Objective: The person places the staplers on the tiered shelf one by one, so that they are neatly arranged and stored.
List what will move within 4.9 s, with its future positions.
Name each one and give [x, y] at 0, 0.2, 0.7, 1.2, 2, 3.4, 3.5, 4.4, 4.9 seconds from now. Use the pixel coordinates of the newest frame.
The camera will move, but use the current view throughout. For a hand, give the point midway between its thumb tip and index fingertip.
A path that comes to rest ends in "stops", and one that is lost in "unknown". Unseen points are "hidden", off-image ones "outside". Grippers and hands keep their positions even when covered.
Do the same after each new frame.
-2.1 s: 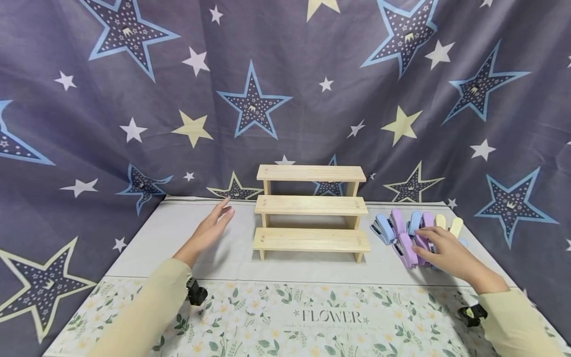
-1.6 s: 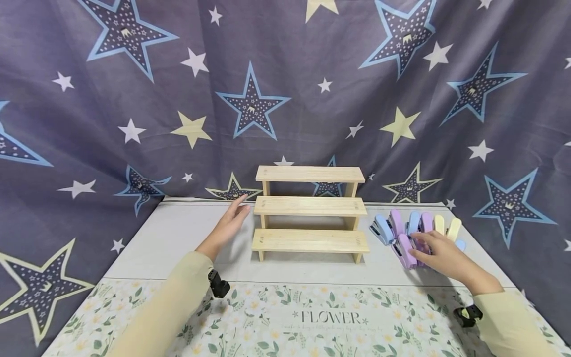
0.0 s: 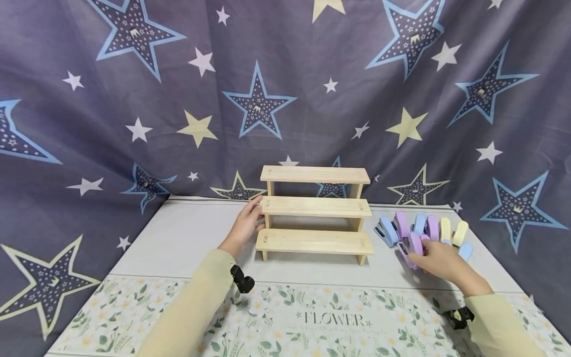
purple stapler: [413, 248] [415, 236] [390, 211] [338, 191] [291, 169] [294, 161] stops
right hand: [408, 256] [410, 245] [386, 217] [334, 197] [287, 176] [287, 168] [288, 168] [321, 181] [368, 197]

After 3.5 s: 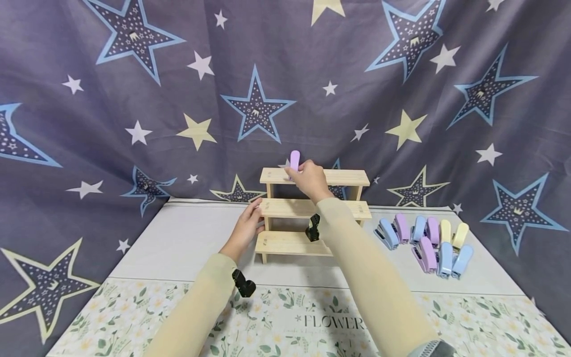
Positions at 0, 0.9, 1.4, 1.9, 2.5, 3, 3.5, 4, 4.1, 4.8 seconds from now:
blue stapler: [387, 234] [387, 234] [387, 234] [387, 234] [387, 234] [389, 236] [395, 216] [383, 189] [376, 187] [327, 169]
right hand: [287, 170] [321, 183] [368, 199] [387, 218] [383, 240] [383, 239] [389, 219] [376, 194] [369, 192] [321, 174]

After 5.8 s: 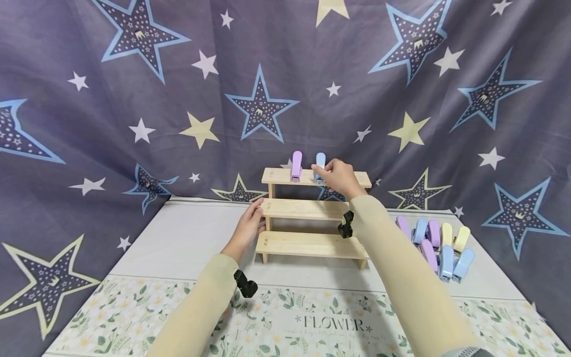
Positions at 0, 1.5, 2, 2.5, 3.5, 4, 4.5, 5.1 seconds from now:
purple stapler: [428, 255] [428, 255] [428, 255] [426, 258] [426, 254] [413, 214] [375, 189] [354, 176]
right hand: [313, 172] [403, 218] [423, 243] [420, 256] [420, 257] [404, 219] [370, 194] [348, 180]

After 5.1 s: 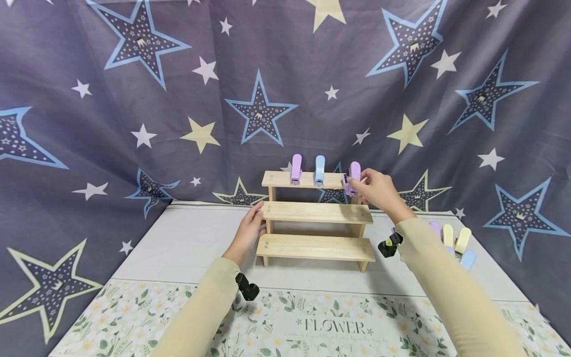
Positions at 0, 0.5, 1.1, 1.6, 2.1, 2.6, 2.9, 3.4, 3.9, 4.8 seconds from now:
purple stapler: [352, 178] [346, 173] stops
right hand: [347, 182] [341, 178] [336, 175] [337, 174] [358, 179] [391, 196] [397, 207] [400, 225] [394, 238] [398, 233]

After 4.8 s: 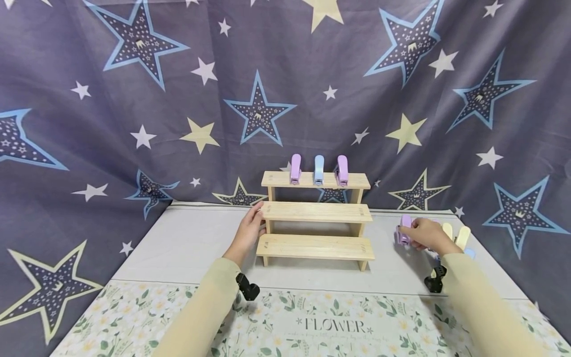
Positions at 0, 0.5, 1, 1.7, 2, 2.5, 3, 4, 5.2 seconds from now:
purple stapler: [404, 230] [402, 214] [379, 207] [321, 205] [301, 204] [282, 202] [277, 202] stops
right hand: [397, 232] [395, 217] [374, 210] [316, 208] [297, 206] [278, 205] [273, 203] [283, 204] [402, 218]

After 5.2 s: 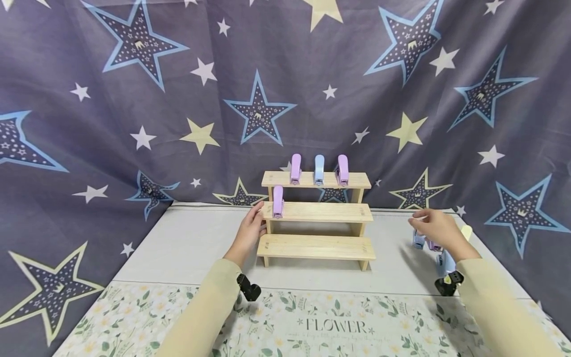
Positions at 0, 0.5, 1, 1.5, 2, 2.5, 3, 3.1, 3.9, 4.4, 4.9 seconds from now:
blue stapler: [418, 238] [421, 234] [419, 232] [413, 233] [409, 234] [408, 230] [399, 212] [395, 210] [339, 206] [312, 203] [303, 203]
right hand: [402, 218] [418, 224] [413, 229] [405, 238] [403, 240] [402, 234] [395, 216] [390, 214] [337, 209] [309, 206] [300, 205]

